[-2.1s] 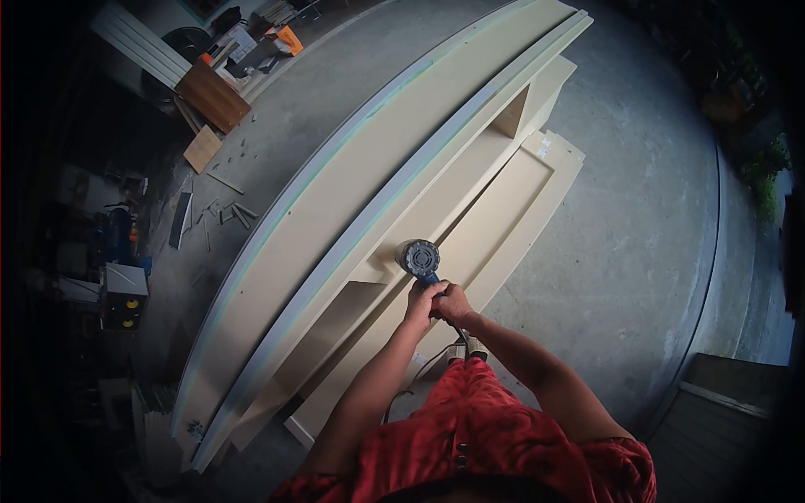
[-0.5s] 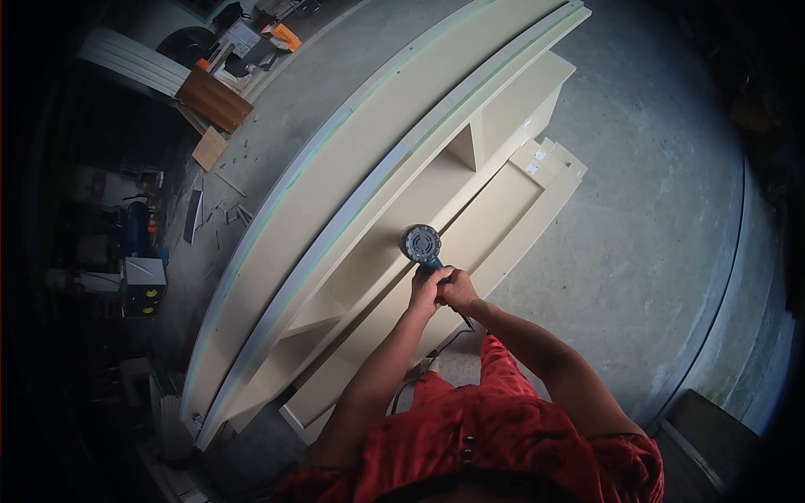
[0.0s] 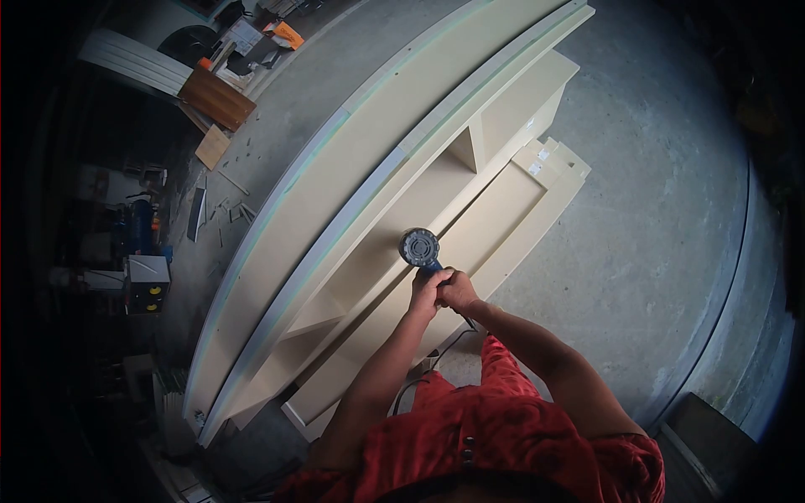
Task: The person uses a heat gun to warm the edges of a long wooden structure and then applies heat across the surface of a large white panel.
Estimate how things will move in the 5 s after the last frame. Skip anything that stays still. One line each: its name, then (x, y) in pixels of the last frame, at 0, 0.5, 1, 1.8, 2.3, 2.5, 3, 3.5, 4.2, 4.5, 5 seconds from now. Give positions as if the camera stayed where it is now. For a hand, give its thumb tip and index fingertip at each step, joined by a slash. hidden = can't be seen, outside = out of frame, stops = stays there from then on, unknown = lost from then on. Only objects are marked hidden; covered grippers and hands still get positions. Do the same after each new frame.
blue corded heat gun: (420, 249) (420, 248) (474, 210) (487, 193) (484, 194) (485, 196) (513, 221) (578, 158) (560, 117) (558, 118) (555, 123)
left hand: (446, 270)/(442, 268) (446, 272)/(441, 267) (421, 235)/(401, 199) (400, 218)/(378, 160) stops
right hand: (434, 290)/(438, 283) (431, 292)/(436, 282) (469, 258)/(476, 247) (478, 239)/(485, 232) (472, 238)/(486, 232) (469, 242)/(481, 234) (493, 270)/(504, 261) (566, 199)/(570, 195) (565, 150)/(561, 148) (562, 151)/(561, 150) (558, 156)/(555, 152)

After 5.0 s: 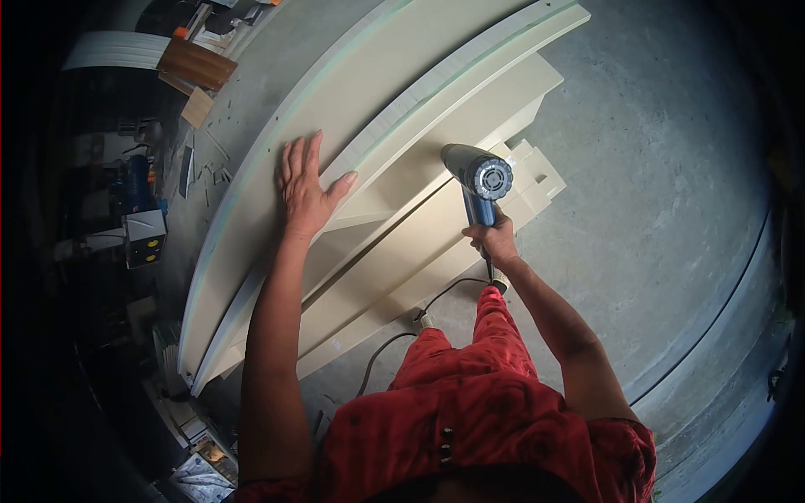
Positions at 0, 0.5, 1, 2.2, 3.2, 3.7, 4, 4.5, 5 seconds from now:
blue corded heat gun: (482, 177) (504, 153) (545, 118) (536, 142) (542, 165) (541, 171) (542, 173) (543, 178) (519, 192)
right hand: (466, 230)/(474, 213) (484, 208)/(493, 195) (520, 166)/(529, 159) (514, 194)/(521, 185) (529, 197)/(535, 194) (530, 199)/(535, 198) (530, 201)/(536, 200) (530, 205)/(536, 202) (519, 222)/(523, 216)

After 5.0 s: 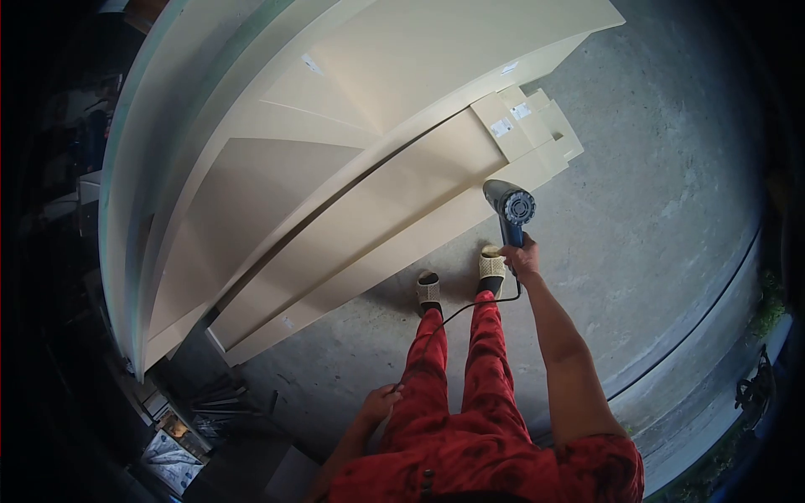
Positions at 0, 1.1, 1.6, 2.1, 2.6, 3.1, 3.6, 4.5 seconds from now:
blue corded heat gun: (511, 206) (467, 224) (464, 223) (456, 220) (386, 275) (378, 275) (376, 278) (324, 311)
left hand: (397, 394)/(401, 387) (384, 403)/(391, 398) (391, 410)/(397, 405) (395, 420)/(398, 411) (371, 435)/(375, 429) (378, 438)/(381, 432) (397, 443)/(397, 435) (394, 445)/(395, 432)
right hand: (503, 250)/(509, 240) (467, 269)/(472, 257) (463, 270)/(472, 256) (458, 265)/(468, 256) (396, 315)/(405, 303) (390, 313)/(399, 300) (393, 313)/(401, 298) (345, 336)/(348, 323)

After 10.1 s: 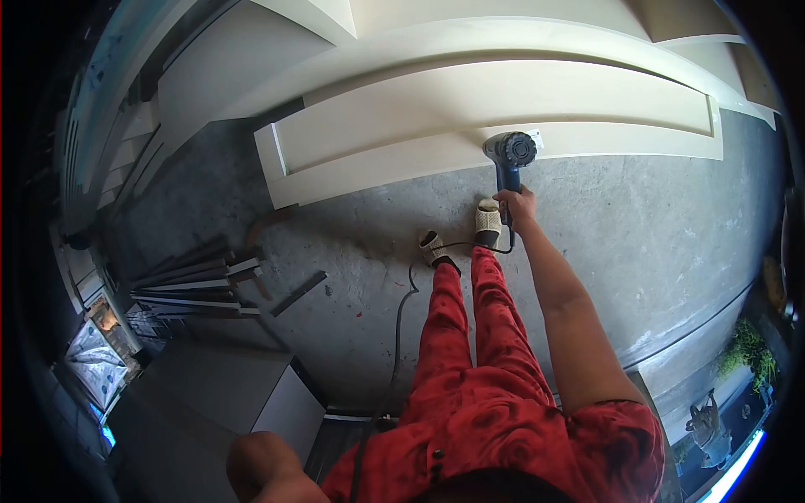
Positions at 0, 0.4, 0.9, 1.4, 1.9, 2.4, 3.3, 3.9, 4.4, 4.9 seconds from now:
blue corded heat gun: (511, 152) (506, 154) (495, 157) (408, 168) (407, 169) (397, 165) (309, 193) (297, 196) (243, 258) (132, 311)
left hand: outside (342, 338)/(340, 327) (446, 397)/(438, 370) (454, 393)/(440, 362) (452, 389)/(438, 359) (427, 376)/(395, 341) (340, 370)/(330, 336) (346, 368)/(332, 331) (311, 363)/(310, 353) (307, 393)/(305, 383)
right hand: (498, 196)/(503, 192) (497, 197)/(503, 191) (487, 200)/(495, 195) (416, 212)/(423, 204) (414, 212)/(421, 202) (406, 205)/(420, 195) (319, 229)/(328, 218) (311, 237)/(318, 227) (280, 310)/(280, 289) (164, 355)/(161, 349)

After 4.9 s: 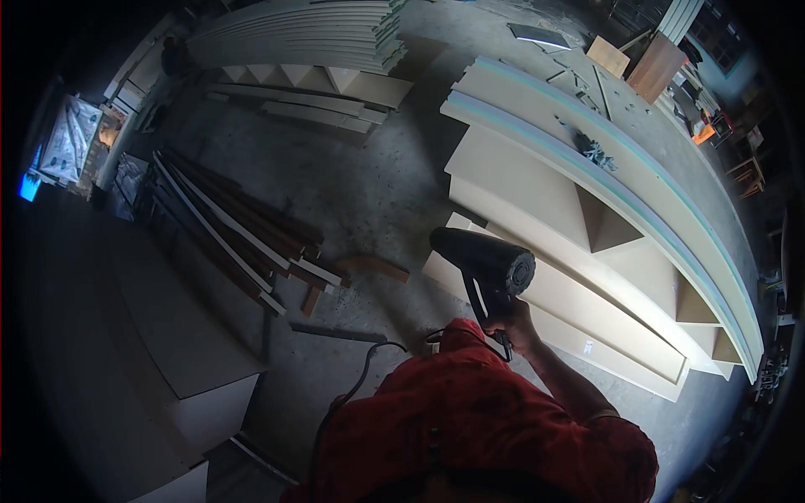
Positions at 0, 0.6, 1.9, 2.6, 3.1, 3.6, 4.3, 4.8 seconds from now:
blue corded heat gun: (488, 265) (425, 157) outside outside outside outside (593, 52) (537, 63)
left hand: (374, 425)/(366, 415) (328, 308)/(320, 299) (322, 29)/(327, 34) outside/(440, 6) outside outside (565, 20)/(571, 36) (560, 28)/(561, 41)
right hand: (488, 323)/(491, 316) (425, 204)/(431, 199) (383, 2)/(395, 5) outside outside outside (572, 33)/(576, 45) (537, 50)/(531, 54)

